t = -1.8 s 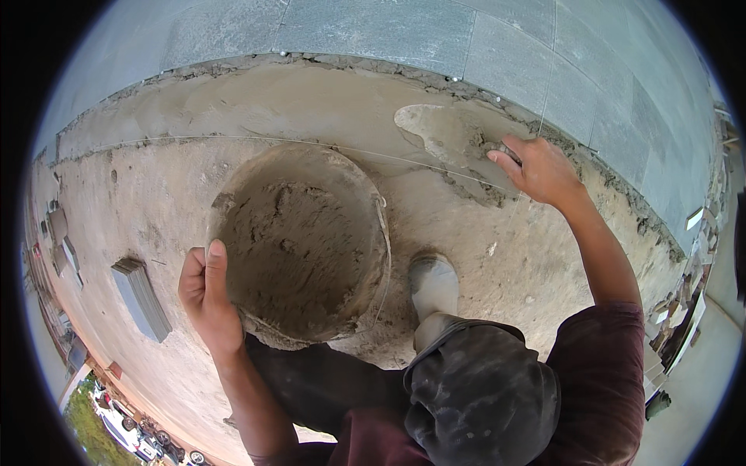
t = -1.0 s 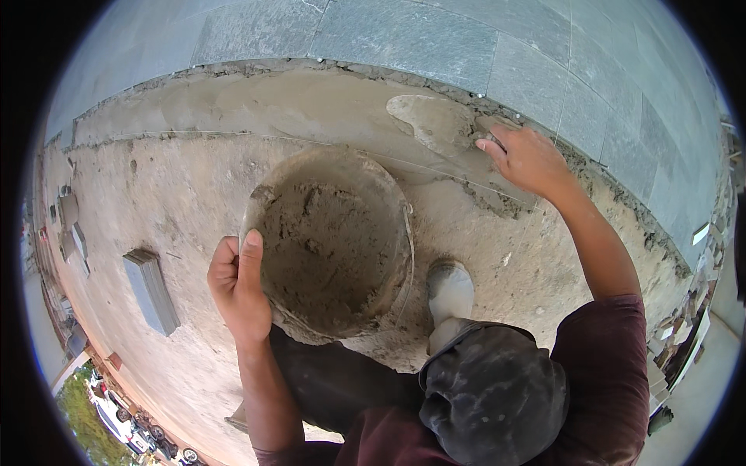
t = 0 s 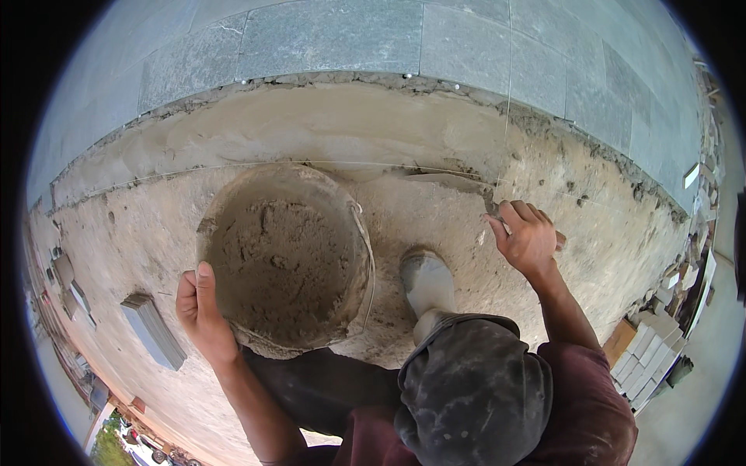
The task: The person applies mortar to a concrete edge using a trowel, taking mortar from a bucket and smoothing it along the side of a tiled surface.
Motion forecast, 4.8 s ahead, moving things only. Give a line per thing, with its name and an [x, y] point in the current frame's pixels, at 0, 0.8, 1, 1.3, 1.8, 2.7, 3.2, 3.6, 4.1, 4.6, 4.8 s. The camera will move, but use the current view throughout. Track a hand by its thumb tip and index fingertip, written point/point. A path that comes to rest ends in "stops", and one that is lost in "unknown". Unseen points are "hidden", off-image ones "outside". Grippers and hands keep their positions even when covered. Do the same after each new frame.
wooden-handled trowel: [457, 185] [498, 201] [541, 220] [499, 214] [489, 170] [549, 229] [457, 140] [462, 132] [464, 145] [401, 210] [374, 189]
left hand: [197, 264]/[207, 298] [197, 267]/[209, 301] [196, 268]/[210, 296] [197, 267]/[211, 295] [198, 268]/[211, 299] [198, 268]/[209, 301] [198, 263]/[210, 299] [196, 275]/[209, 306] [197, 277]/[210, 306] [187, 277]/[202, 301] [188, 275]/[203, 301]
right hand: [492, 218]/[504, 215] [527, 245]/[539, 239] [559, 259]/[567, 260] [533, 245]/[543, 241] [528, 207]/[539, 209] [582, 250]/[597, 251] [515, 166]/[535, 170] [507, 150]/[525, 147] [518, 149]/[535, 145] [445, 253]/[451, 235] [420, 240]/[427, 223]

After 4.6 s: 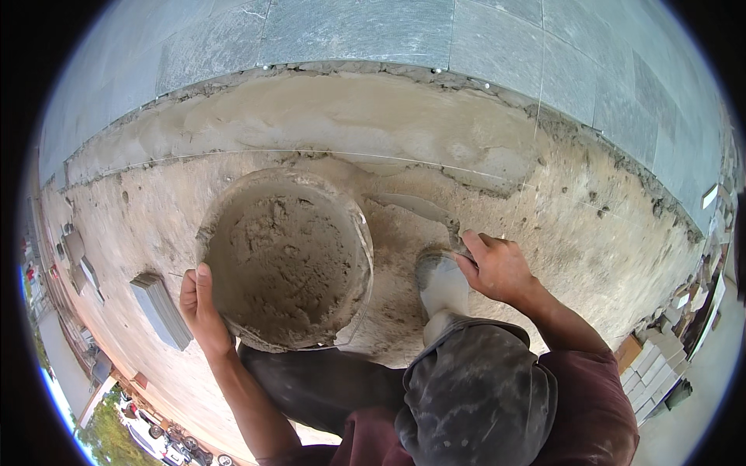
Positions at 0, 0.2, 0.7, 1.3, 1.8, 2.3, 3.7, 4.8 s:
wooden-handled trowel: [420, 209] [393, 185] [478, 213] [435, 128] [462, 138] [482, 134] [431, 185] [474, 141]
right hand: [461, 255]/[469, 237] [437, 240]/[445, 223] [504, 266]/[516, 255] [495, 152]/[511, 155] [522, 155]/[539, 153] [550, 178]/[562, 169] [458, 243]/[475, 237] [525, 198]/[534, 188]

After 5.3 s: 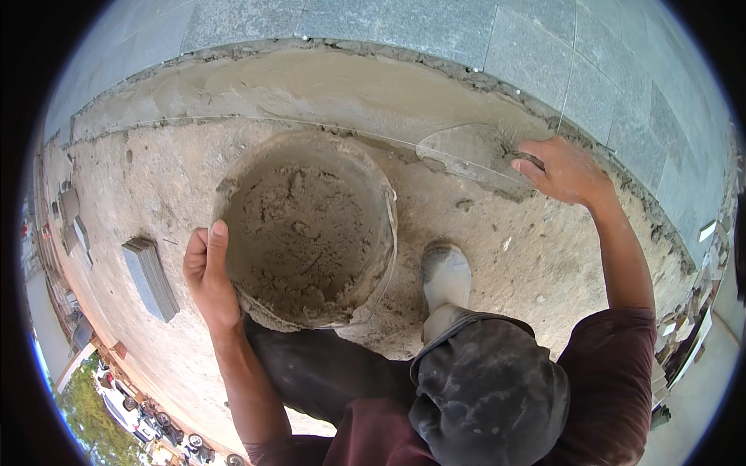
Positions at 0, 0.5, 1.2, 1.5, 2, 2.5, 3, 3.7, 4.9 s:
mortar-coated bucket: [305, 230] [313, 231] [323, 228] [318, 228] [324, 231] [341, 217] [323, 220] [316, 219] [334, 228]
wooden-handled trowel: [470, 153] [517, 149] [322, 239] [313, 162] [345, 214] [345, 263] [469, 207] [571, 176] [332, 153]
left hand: [214, 222]/[219, 257] [230, 215]/[233, 254] [246, 201]/[239, 245] [252, 186]/[242, 232] [261, 183]/[253, 228] [275, 180]/[265, 225] [228, 190]/[226, 233] [223, 190]/[221, 235] [291, 164]/[269, 204]
right hand: [520, 164]/[533, 159] [551, 180]/[559, 163] [393, 234]/[373, 212] [405, 182]/[384, 158] [408, 202]/[412, 187] [393, 282]/[419, 276] [523, 258]/[528, 261] [558, 231]/[573, 219] [403, 180]/[376, 153]

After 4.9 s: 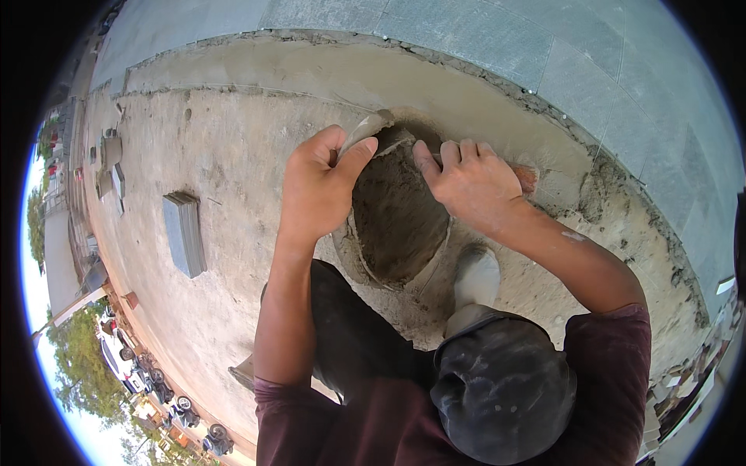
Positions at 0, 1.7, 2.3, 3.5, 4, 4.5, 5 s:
mortar-coated bucket: [393, 204] [385, 201] [375, 195] [393, 195] [388, 193] [382, 194] [381, 194]
wooden-handled trowel: [399, 142] [437, 206] [610, 200] [625, 208] [626, 205] [619, 206] [607, 230]
left hand: [365, 141]/[339, 171] [325, 146]/[308, 182] [303, 145]/[285, 181] [327, 143]/[306, 180] [323, 141]/[301, 177] [311, 141]/[294, 176] [311, 139]/[292, 175]
right hand: [456, 178]/[437, 149] [486, 265]/[494, 265] [610, 249]/[619, 248] [626, 253]/[638, 245] [626, 251]/[636, 242] [625, 254]/[635, 245] [620, 272]/[630, 260]

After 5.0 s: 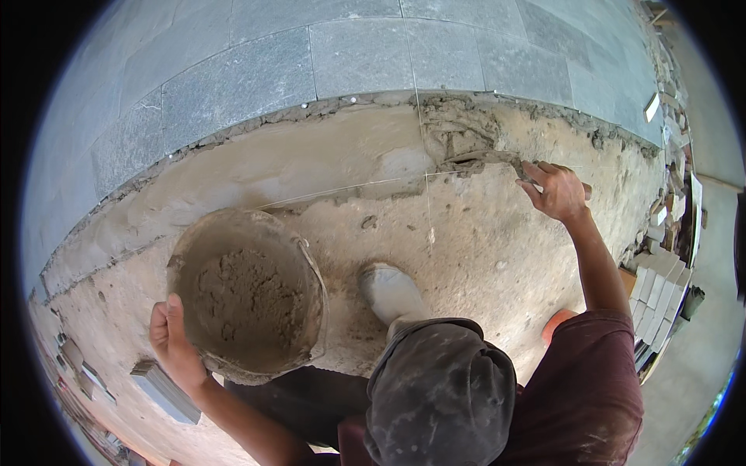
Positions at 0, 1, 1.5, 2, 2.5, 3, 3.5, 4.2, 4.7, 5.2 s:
wooden-handled trowel: [486, 157] [480, 125] [504, 131] [485, 137] [443, 140] [443, 137] [453, 150] [516, 142] [502, 130] [450, 144]
left hand: [168, 295]/[178, 329] [167, 300]/[176, 334] [170, 305]/[178, 338] [172, 303]/[180, 337] [174, 296]/[180, 330] [175, 295]/[183, 328] [172, 296]/[180, 329] [171, 309]/[180, 340] [177, 304]/[187, 336] [184, 296]/[192, 329]
right hand: [526, 186]/[530, 167] [526, 154]/[533, 151] [536, 139]/[554, 146] [522, 144]/[544, 151] [483, 152]/[502, 158] [488, 135]/[506, 129] [496, 154]/[517, 152] [544, 153]/[563, 162] [530, 142]/[547, 151] [491, 149]/[509, 148]

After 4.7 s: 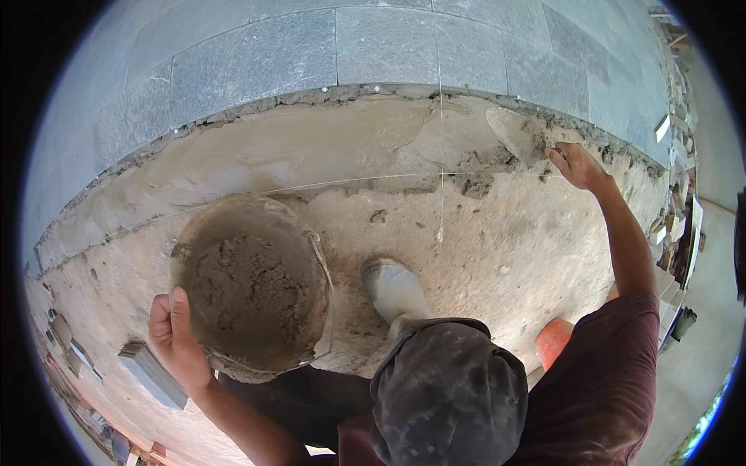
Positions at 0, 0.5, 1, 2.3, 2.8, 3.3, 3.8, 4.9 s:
mortar-coated bucket: [249, 287] [258, 282] [253, 286] [255, 285] [258, 284] [256, 283] [263, 282] [321, 269]
wooden-handled trowel: [519, 135] [467, 143] [511, 140] [534, 148] [460, 144] [495, 131] [455, 129] [510, 157]
left hand: [173, 289]/[181, 323] [181, 280]/[188, 316] [176, 287]/[182, 321] [181, 285]/[185, 322] [191, 281]/[197, 317] [188, 281]/[194, 317] [186, 281]/[193, 317] [252, 285]/[256, 318]
right hand: [546, 150]/[561, 160] [508, 152]/[525, 153] [545, 152]/[562, 161] [557, 161]/[576, 178] [497, 152]/[523, 166] [526, 148]/[549, 165] [498, 143]/[519, 153] [547, 190]/[559, 185]

